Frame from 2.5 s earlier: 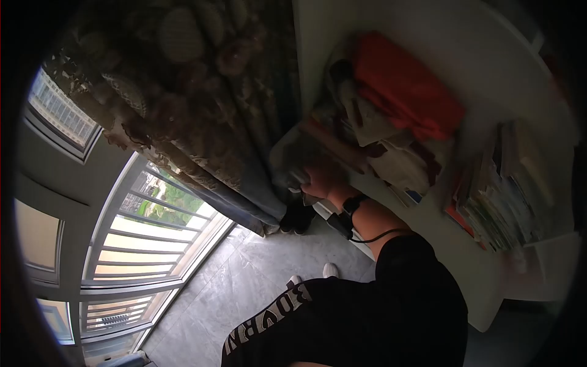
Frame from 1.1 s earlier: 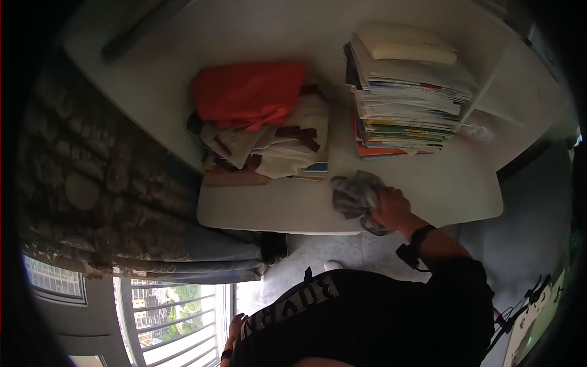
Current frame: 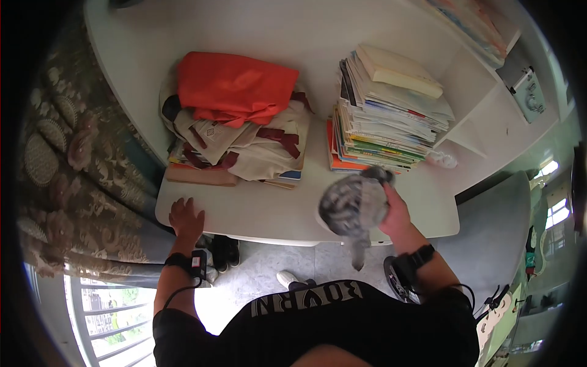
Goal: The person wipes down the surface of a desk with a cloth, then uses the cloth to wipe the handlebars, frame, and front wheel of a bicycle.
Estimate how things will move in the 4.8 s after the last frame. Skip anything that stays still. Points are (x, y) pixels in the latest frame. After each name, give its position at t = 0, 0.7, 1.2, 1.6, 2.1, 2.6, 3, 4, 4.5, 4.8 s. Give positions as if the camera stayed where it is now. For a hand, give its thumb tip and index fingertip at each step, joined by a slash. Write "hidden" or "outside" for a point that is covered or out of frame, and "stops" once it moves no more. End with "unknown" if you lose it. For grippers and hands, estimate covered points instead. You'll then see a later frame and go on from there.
grey patterned cloth: (353, 206) (320, 124) (323, 119) (323, 118) (322, 116) (320, 119) (321, 122) (332, 192) (372, 212) (326, 192)
right hand: (384, 183)/(369, 178) (317, 112)/(318, 117) (314, 103)/(316, 109) (311, 103)/(323, 110) (310, 100)/(316, 110) (307, 103)/(310, 111) (310, 104)/(311, 113) (311, 187)/(318, 184) (342, 216)/(349, 205) (293, 214)/(294, 201)

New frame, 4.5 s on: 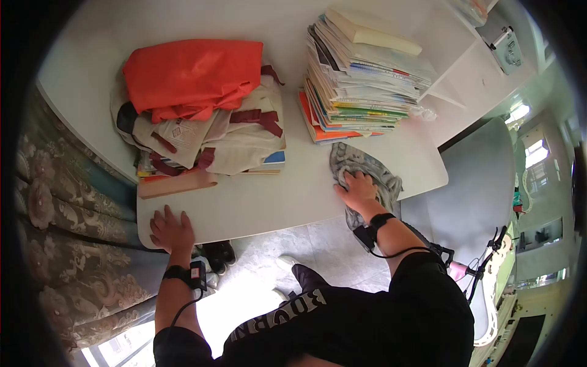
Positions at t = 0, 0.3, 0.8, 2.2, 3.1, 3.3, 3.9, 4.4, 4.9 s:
grey patterned cloth: (367, 179) (315, 168) (325, 163) (414, 158) (410, 149) (405, 153) (401, 144) stops
left hand: (183, 217)/(165, 208) (183, 217)/(165, 207) (178, 217)/(163, 209) (338, 168)/(335, 151) (340, 167)/(339, 152) (341, 167)/(338, 152) (342, 170)/(338, 152) stops
right hand: (338, 190)/(343, 176) (287, 199)/(286, 185) (333, 192)/(330, 183) (410, 168)/(410, 163) (394, 158)/(393, 151) (393, 161)/(391, 152) (402, 124)/(387, 128) (398, 129)/(390, 133) (390, 138)/(392, 131)

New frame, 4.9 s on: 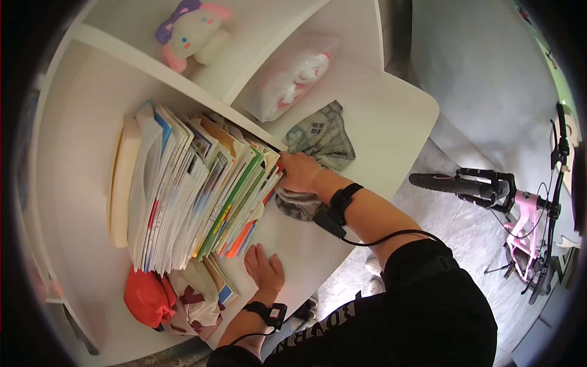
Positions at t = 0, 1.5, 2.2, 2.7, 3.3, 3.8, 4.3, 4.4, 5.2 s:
grey patterned cloth: (318, 147) (298, 169) (272, 157) (274, 166) (292, 167) (297, 172) stops
right hand: (284, 180)/(284, 160) (279, 146)/(286, 141) (254, 116)/(265, 107) (245, 121)/(258, 115) (272, 134)/(284, 131) (279, 142)/(290, 138) (277, 143)/(279, 134) (284, 148)/(287, 138) (289, 154)/(292, 150)

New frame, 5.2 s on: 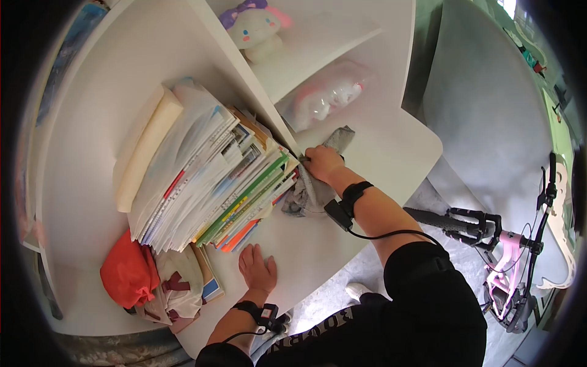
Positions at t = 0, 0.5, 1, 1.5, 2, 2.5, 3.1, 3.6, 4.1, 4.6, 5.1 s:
grey patterned cloth: (312, 183) (344, 233) (332, 201) (336, 205) (338, 231) (345, 224) (332, 151) (358, 183) (349, 188) (319, 232) (269, 299)
left hand: (271, 260)/(257, 246) (270, 260)/(257, 246) (271, 260)/(257, 246) (271, 260)/(257, 245) (271, 261)/(257, 247) (271, 261)/(257, 248) (272, 261)/(258, 247) (271, 262)/(257, 248) (270, 260)/(256, 245) (268, 260)/(254, 248) (227, 325)/(216, 315)
right hand: (306, 164)/(308, 161) (328, 203)/(328, 199) (330, 137)/(335, 130) (317, 164)/(312, 156) (315, 206)/(301, 183) (329, 184)/(321, 177) (312, 90)/(307, 61) (353, 147)/(354, 122) (337, 170)/(338, 146) (298, 235)/(287, 216) (256, 327)/(244, 322)

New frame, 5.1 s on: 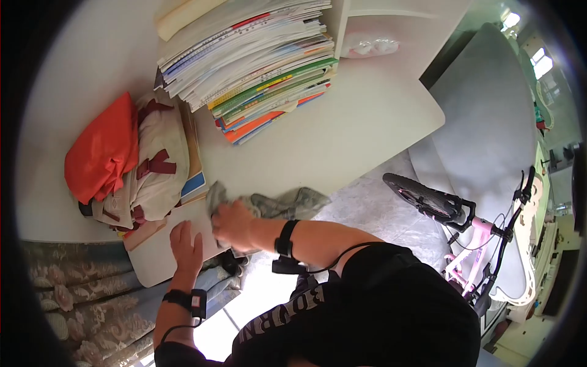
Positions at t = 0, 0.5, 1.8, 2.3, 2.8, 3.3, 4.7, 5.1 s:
grey patterned cloth: (261, 206) (295, 188) (407, 119) (410, 140) (294, 260) (347, 262) (360, 262) (422, 268)
left hand: (200, 236)/(190, 221) (242, 240)/(235, 216) (327, 164)/(319, 138) (322, 163)/(325, 136) (320, 157)/(323, 135) (316, 157)/(322, 135) (319, 157)/(322, 136) (356, 241)/(362, 234)
right hand: (239, 239)/(224, 232) (299, 213)/(284, 190) (420, 100)/(423, 91) (422, 135)/(434, 126) (302, 262)/(301, 252) (339, 261)/(331, 261) (373, 252)/(361, 249) (436, 273)/(422, 251)

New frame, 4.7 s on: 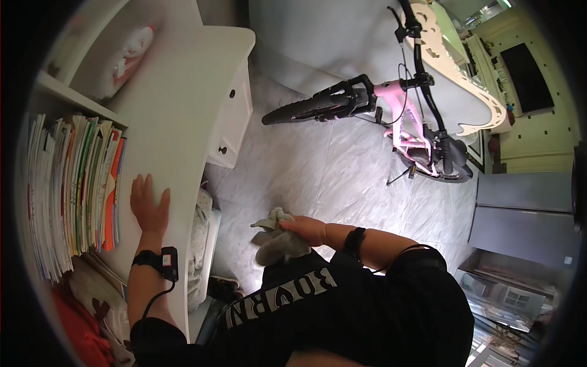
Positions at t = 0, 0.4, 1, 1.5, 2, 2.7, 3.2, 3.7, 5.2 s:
grey patterned cloth: (278, 239) (313, 227) (397, 194) (421, 145) (380, 74) (391, 41) outside (401, 12) outside
left hand: (163, 193)/(148, 177) (251, 231)/(249, 221) (318, 162)/(323, 158) (383, 122)/(389, 121) (383, 55)/(390, 59) (390, 36)/(387, 30) outside (410, 24)/(405, 19) outside
right hand: (279, 222)/(270, 225) (333, 222)/(302, 205) (466, 209)/(439, 169) (475, 168)/(455, 117) (436, 133)/(440, 122) (433, 136)/(439, 131) stops

